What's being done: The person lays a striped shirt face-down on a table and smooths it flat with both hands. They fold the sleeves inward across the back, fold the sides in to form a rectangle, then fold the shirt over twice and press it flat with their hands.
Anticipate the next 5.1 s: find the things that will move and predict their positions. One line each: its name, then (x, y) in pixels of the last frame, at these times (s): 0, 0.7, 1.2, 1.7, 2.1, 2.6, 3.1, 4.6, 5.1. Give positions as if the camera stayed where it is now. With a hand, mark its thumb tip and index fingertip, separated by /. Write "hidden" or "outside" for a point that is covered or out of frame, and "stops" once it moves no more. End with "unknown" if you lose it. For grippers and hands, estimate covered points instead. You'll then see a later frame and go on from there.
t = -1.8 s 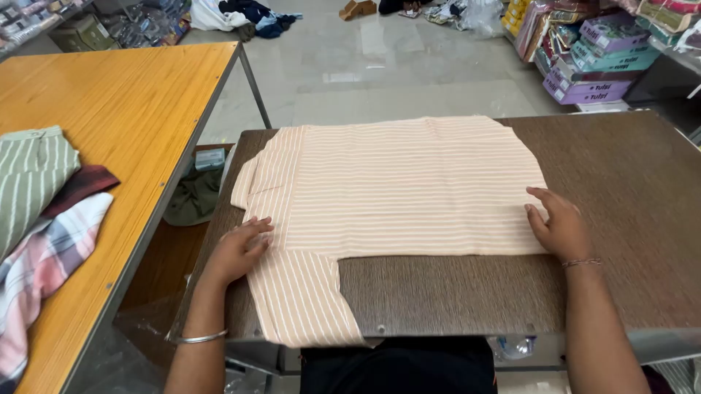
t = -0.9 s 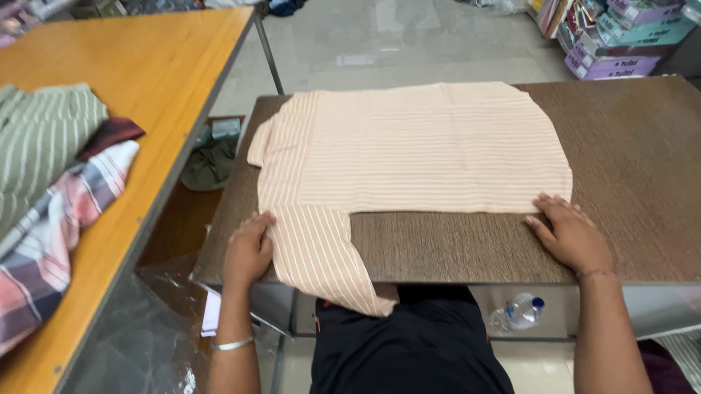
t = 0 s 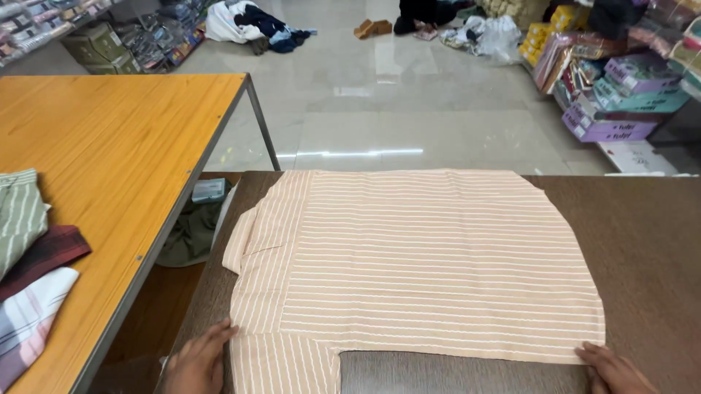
left hand: (216, 359)/(234, 327) (233, 341)/(219, 326) (235, 344)/(226, 348) (227, 371)/(238, 341) (235, 357)/(242, 338) (225, 362)/(238, 343) (224, 371)/(234, 350) (231, 392)/(249, 372) outside/(246, 378)
right hand: (595, 371)/(582, 351) (610, 357)/(605, 348) (603, 354)/(600, 349) (621, 355)/(619, 352) (621, 351)/(614, 339) (624, 356)/(619, 349) (623, 366)/(615, 357) unknown

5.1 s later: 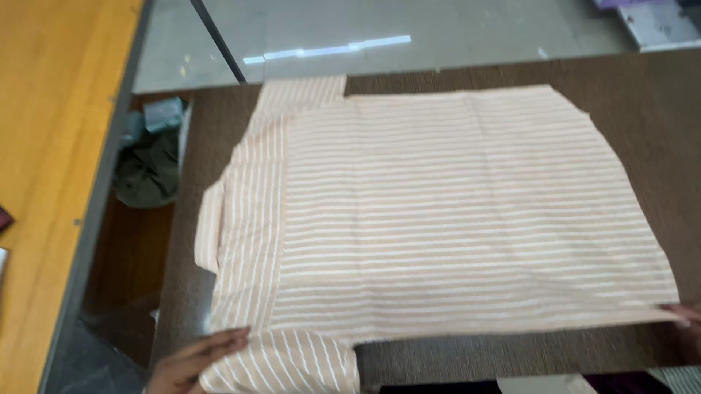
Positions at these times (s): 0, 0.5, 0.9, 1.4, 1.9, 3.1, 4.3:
peach striped shirt: (425, 216) (418, 226) (401, 225) (407, 221) (411, 220) (416, 224) (416, 233)
left hand: (223, 372)/(241, 346) (213, 289)/(222, 269) (232, 249)/(231, 234) (236, 261)/(241, 234) (238, 262)/(242, 236) (238, 266)/(240, 237) (227, 328)/(220, 320)

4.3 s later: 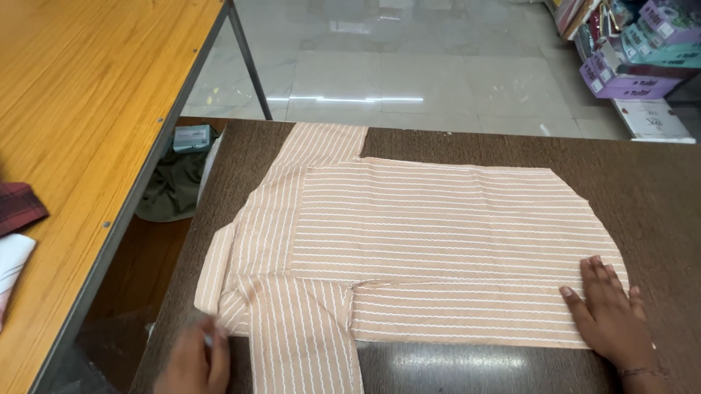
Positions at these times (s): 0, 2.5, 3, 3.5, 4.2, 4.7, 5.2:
peach striped shirt: (414, 266) (405, 268) (411, 273) (414, 263) (401, 276) (409, 266) (412, 259)
left hand: (225, 333)/(219, 325) (299, 308)/(288, 285) (313, 304)/(305, 277) (314, 306)/(302, 280) (247, 334)/(239, 287) (237, 338)/(245, 312) (224, 336)/(240, 314)

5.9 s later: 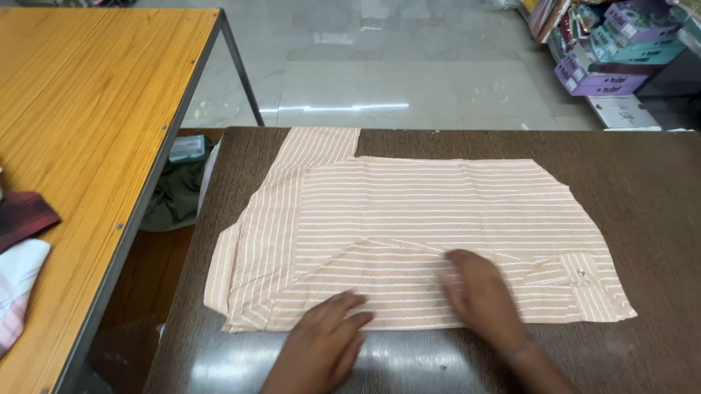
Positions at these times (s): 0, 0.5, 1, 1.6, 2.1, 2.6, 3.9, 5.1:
peach striped shirt: (411, 252) (422, 249) (420, 246) (422, 247) (422, 246) (423, 244) (420, 248) (423, 250)
left hand: (357, 337)/(364, 315) (374, 333)/(382, 288) (375, 332)/(383, 282) (372, 324)/(378, 274) (370, 323)/(375, 274) (367, 326)/(373, 275) (291, 264)/(283, 238) (294, 267)/(278, 234)
right hand: (443, 281)/(451, 256) (411, 301)/(414, 257) (523, 277)/(530, 242) (539, 270)/(552, 238) (560, 268)/(575, 239) (564, 267)/(581, 238) (595, 263)/(617, 251) (578, 266)/(598, 242)

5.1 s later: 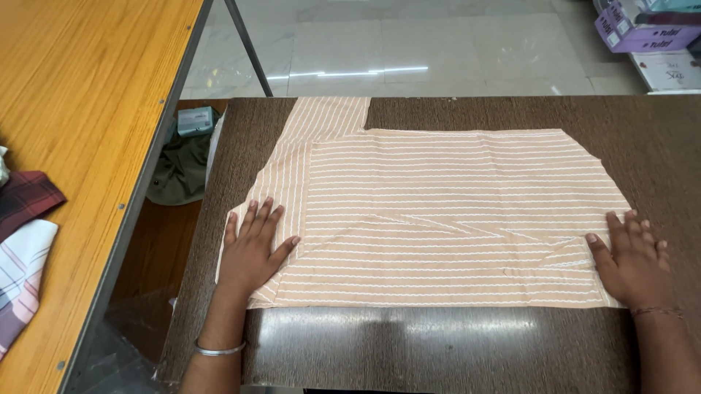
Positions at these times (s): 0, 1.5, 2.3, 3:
peach striped shirt: (427, 223) (425, 242) (425, 241) (414, 244)
left hand: (295, 241)/(278, 209) (294, 257)/(276, 223) stops
right hand: (592, 238)/(616, 213) (597, 255)/(624, 228) stops

